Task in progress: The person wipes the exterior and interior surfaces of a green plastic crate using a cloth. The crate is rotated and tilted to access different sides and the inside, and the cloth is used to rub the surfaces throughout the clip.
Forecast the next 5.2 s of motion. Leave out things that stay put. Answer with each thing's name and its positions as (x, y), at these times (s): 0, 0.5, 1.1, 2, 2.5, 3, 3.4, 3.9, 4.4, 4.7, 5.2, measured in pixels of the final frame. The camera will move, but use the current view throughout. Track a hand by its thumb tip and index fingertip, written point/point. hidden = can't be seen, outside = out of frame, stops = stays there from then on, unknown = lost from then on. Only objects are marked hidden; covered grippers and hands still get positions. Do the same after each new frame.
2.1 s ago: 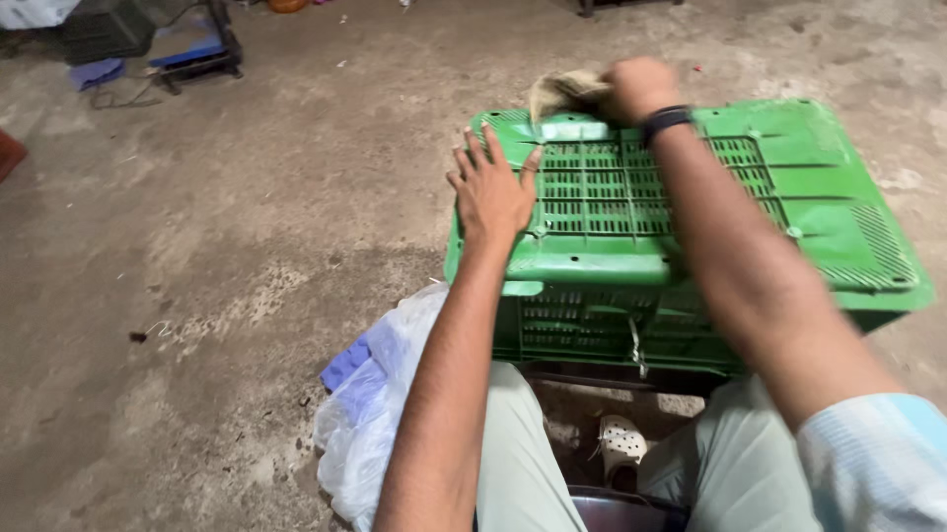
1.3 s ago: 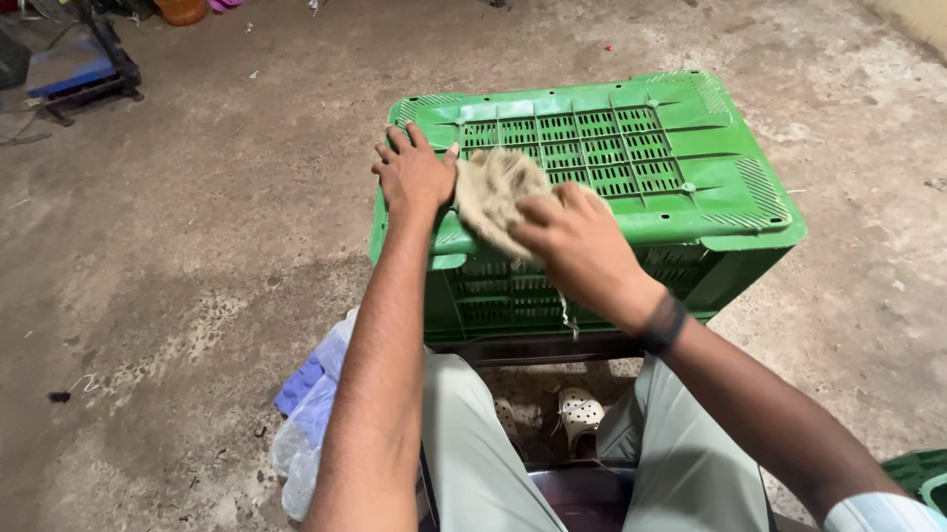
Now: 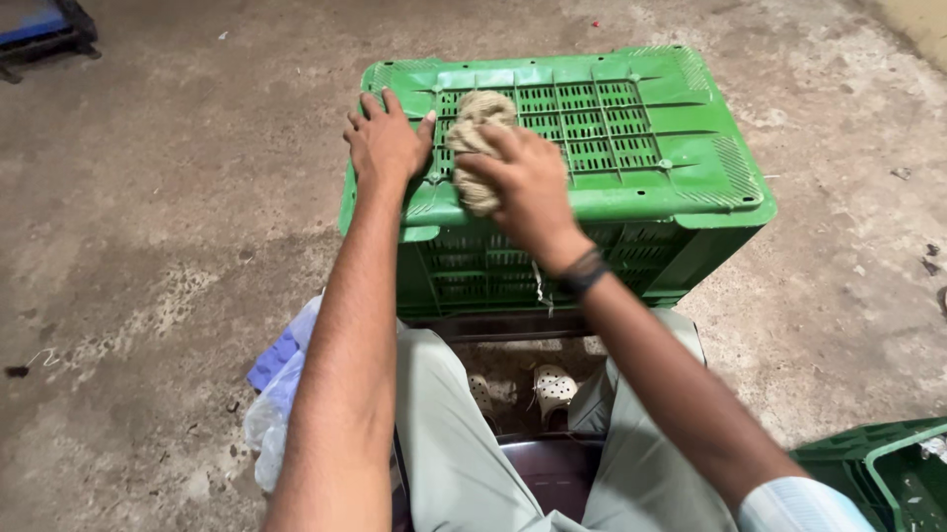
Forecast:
green plastic crate: (555, 180) (555, 184) (571, 175) (563, 179) (555, 184) (567, 177) (573, 177) (549, 180) (554, 158) (574, 165) (559, 181)
beige cloth: (481, 145) (702, 149) (346, 144) (388, 144) (686, 134) (444, 170) (552, 168) (608, 32) (394, 44) (455, 37) (619, 43)
left hand: (431, 118)/(379, 90) (372, 121)/(356, 116) (270, 133)/(333, 113) (322, 112)/(306, 102) (348, 119)/(329, 111) (369, 131)/(365, 129) (372, 136)/(372, 126) (366, 123)/(348, 113) (357, 133)/(337, 114) (359, 142)/(349, 134) (354, 142)/(347, 140)
right hand: (480, 195)/(464, 167) (732, 180)/(733, 158) (354, 177)/(330, 161) (415, 191)/(398, 177) (729, 183)/(704, 153) (431, 253)/(400, 207) (605, 199)/(562, 159) (634, 19)/(642, 12) (327, 87)/(303, 68) (510, 47)/(511, 31) (674, 65)/(664, 43)

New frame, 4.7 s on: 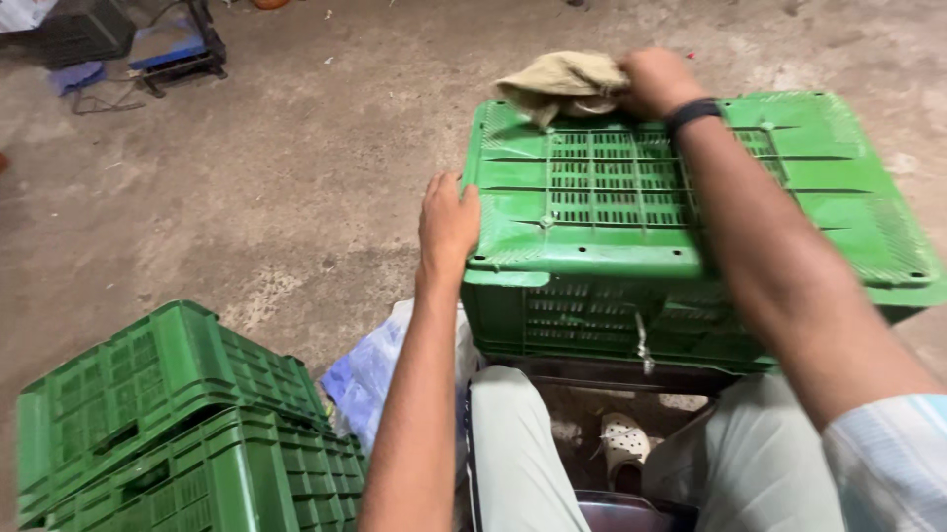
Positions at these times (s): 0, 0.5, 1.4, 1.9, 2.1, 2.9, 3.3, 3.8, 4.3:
green plastic crate: (688, 229) (666, 241) (675, 244) (674, 247) (670, 244) (674, 245) (691, 250) (665, 230) (651, 237)
beige cloth: (565, 83) (745, 100) (715, 204) (838, 218) (829, 216) (798, 229) (713, 228) (450, 221) (478, 109)
left hand: (467, 186)/(456, 175) (461, 184)/(453, 180) (488, 178)/(476, 158) (509, 193)/(488, 165) (510, 187)/(488, 165) (507, 191)/(489, 172) (462, 183)/(479, 148) (383, 192)/(398, 153) (442, 182)/(427, 158)
right hand: (621, 96)/(624, 79) (809, 127)/(799, 104) (707, 264)/(699, 218) (899, 254)/(896, 225) (865, 260)/(873, 222) (823, 262)/(837, 237) (686, 261)/(701, 235) (472, 223)/(423, 204) (505, 96)/(496, 76)

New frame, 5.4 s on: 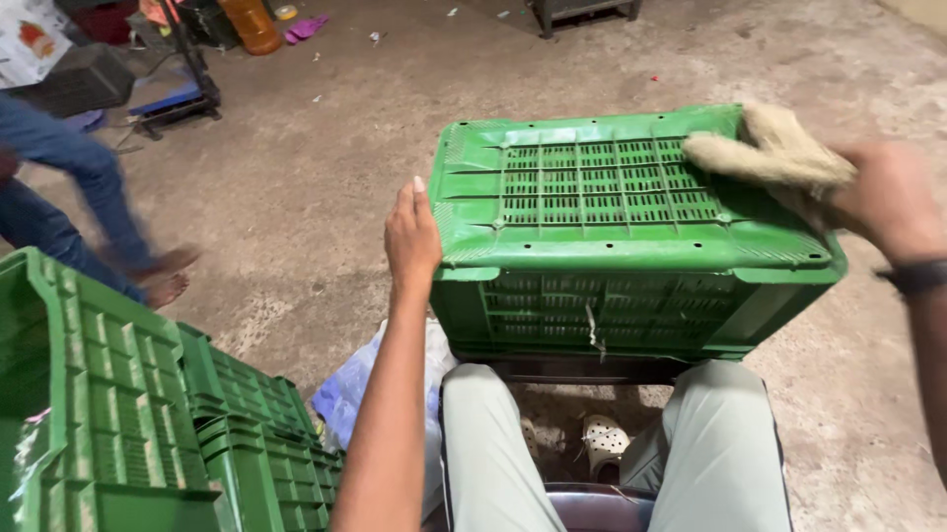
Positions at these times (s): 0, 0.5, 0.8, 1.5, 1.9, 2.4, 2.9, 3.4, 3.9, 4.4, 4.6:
green plastic crate: (624, 233) (617, 230) (619, 235) (616, 218) (620, 240) (649, 238) (614, 220) (621, 223) (618, 222) (624, 216) (627, 217)
beige cloth: (772, 157) (876, 274) (844, 223) (812, 287) outside (810, 142) (771, 158) (741, 111) (767, 142) (734, 102) (754, 130)
left hand: (420, 186)/(419, 186) (436, 185)/(448, 194) (464, 207)/(464, 204) (476, 321)/(447, 284) (473, 353)/(449, 333) (655, 217)/(649, 177) (657, 206)/(633, 170) (655, 203)/(636, 171) stops
right hand: (820, 195)/(820, 168) (913, 275)/(904, 272) (840, 218)/(812, 214) (826, 259)/(805, 247) outside (869, 117)/(917, 50) (827, 199)/(796, 170) (793, 133)/(757, 106) (810, 159)/(780, 136) (781, 133)/(762, 104) (797, 159)/(780, 136)

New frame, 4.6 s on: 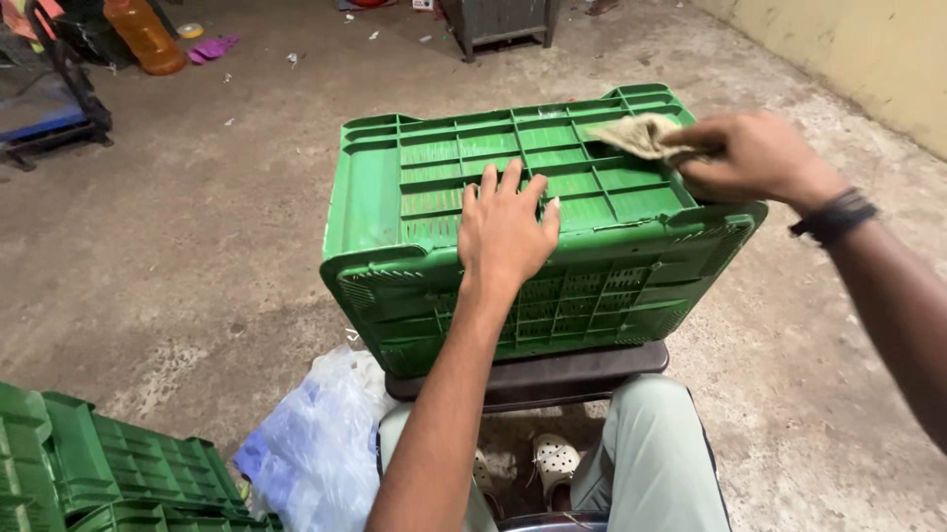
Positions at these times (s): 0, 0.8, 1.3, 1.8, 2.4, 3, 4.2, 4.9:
green plastic crate: (533, 229) (531, 235) (533, 250) (533, 240) stops
beige cloth: (645, 139) (648, 157) (623, 124) (658, 166) (583, 142) (587, 131) (397, 122) (540, 143)
left hand: (554, 206)/(539, 184) (550, 213)/(538, 189) (463, 184)/(438, 148) (430, 188)/(403, 160) (404, 190)/(370, 165) (376, 165)/(354, 156) (373, 159)/(350, 166) (375, 163)/(357, 176)
right hand: (685, 165)/(669, 144) (694, 184)/(668, 159) (660, 137)/(650, 109) (695, 188)/(689, 150) (602, 148)/(587, 128) (633, 124)/(622, 121) (432, 170)/(415, 141) (522, 196)/(505, 172)

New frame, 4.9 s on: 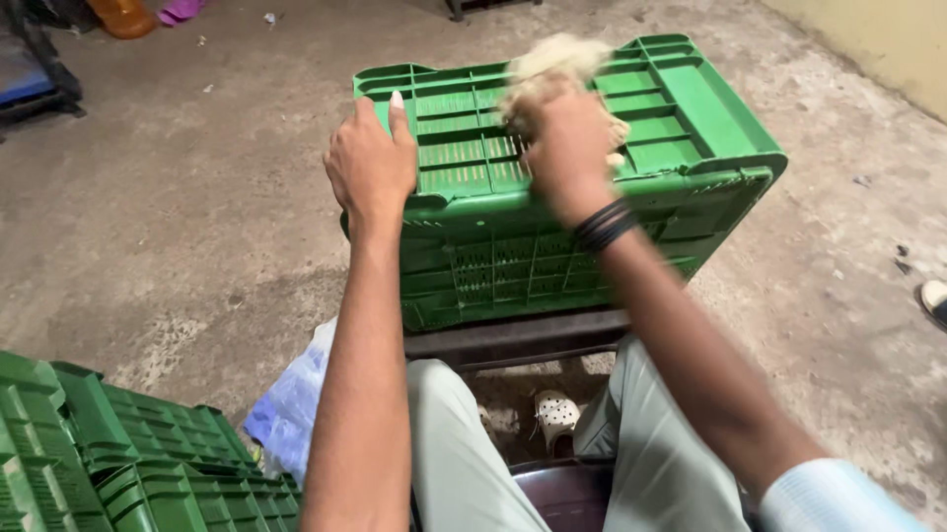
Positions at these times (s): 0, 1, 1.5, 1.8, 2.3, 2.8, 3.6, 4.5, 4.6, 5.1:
green plastic crate: (559, 180) (584, 177) (567, 169) (563, 162) (568, 174) (581, 182) (581, 179) (576, 176) (572, 178) (569, 185)
beige cloth: (559, 80) (439, 139) (383, 156) (351, 99) (393, 163) (561, 152) (508, 129) (423, 73) (464, 108) (586, 93)
left hand: (393, 105)/(373, 120) (355, 82)/(362, 107) (298, 95)/(300, 70) (286, 93)/(281, 65) (282, 94)/(288, 78) (316, 83)/(345, 114) (390, 113)/(372, 108) (372, 101)/(364, 118) (368, 100)/(369, 124) (353, 94)/(367, 121)
right hand: (540, 138)/(522, 113) (453, 205)/(410, 173) (400, 180)/(370, 151) (370, 97)/(350, 79) (384, 179)/(364, 157) (591, 143)/(587, 113) (529, 128)/(527, 107) (412, 114)/(404, 110) (470, 105)/(460, 93) (607, 74)/(604, 46)

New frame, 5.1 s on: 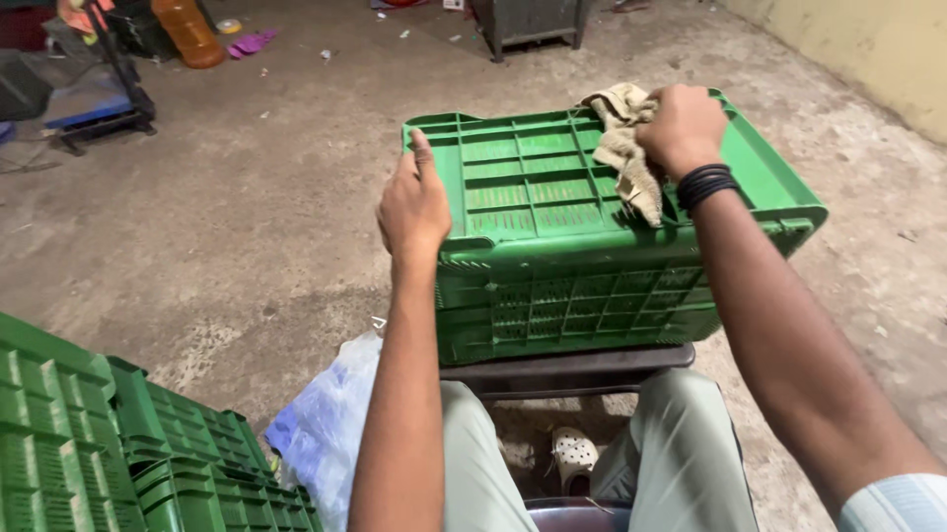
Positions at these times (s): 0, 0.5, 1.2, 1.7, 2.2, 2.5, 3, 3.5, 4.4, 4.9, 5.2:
green plastic crate: (607, 229) (614, 219) (602, 228) (588, 225) (608, 219) (623, 213) (616, 225) (614, 228) (607, 224) (625, 224) (628, 222)
beige cloth: (627, 142) (392, 159) (680, 124) (655, 122) (523, 153) (389, 147) (563, 135) (823, 233) (746, 145) (557, 155) (425, 147)
left hand: (415, 134)/(422, 156) (425, 135)/(422, 158) (429, 141)/(427, 173) (434, 136)/(431, 166) (437, 139)/(428, 165) (433, 137)/(428, 166) (431, 150)/(421, 168) (439, 150)/(426, 165) (439, 172)/(398, 158) (384, 135)/(357, 138) (394, 139)/(363, 149)
right hand: (649, 126)/(647, 100) (409, 151)/(398, 143) (700, 107)/(691, 90) (677, 117)/(677, 105) (479, 109)/(479, 106) (401, 139)/(394, 120) (595, 115)/(575, 105) (806, 202)/(792, 188) (785, 180)/(774, 154) (545, 210)/(525, 176) (438, 158)/(440, 153)

